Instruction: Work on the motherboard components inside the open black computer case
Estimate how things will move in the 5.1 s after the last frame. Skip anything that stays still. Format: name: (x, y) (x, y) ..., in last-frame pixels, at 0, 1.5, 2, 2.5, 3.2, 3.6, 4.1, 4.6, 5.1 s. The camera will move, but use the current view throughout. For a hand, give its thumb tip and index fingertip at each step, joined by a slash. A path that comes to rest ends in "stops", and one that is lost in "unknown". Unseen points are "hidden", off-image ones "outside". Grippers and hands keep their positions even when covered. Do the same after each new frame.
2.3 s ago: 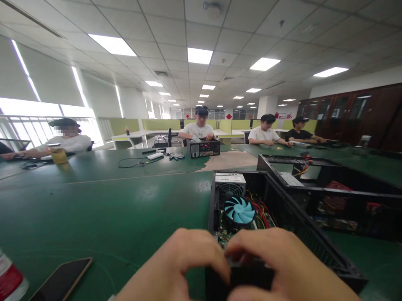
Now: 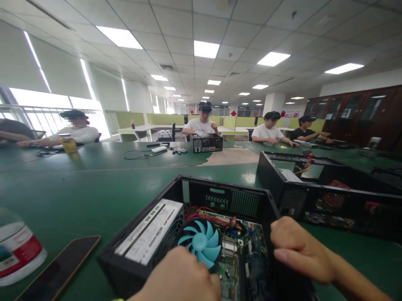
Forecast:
black computer case with teal fan: (204, 247) (215, 258) stops
left hand: outside (210, 252)/(212, 241) (214, 238)/(215, 240) unknown
right hand: (272, 252)/(296, 258) (230, 250)/(227, 243) unknown

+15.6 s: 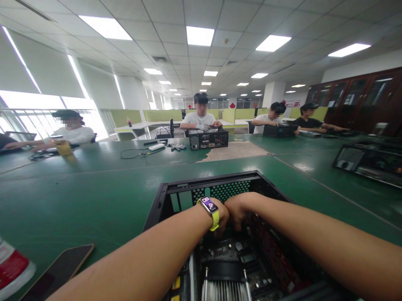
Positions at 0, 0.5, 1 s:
left hand: (215, 240)/(217, 231) (224, 238)/(221, 235) unknown

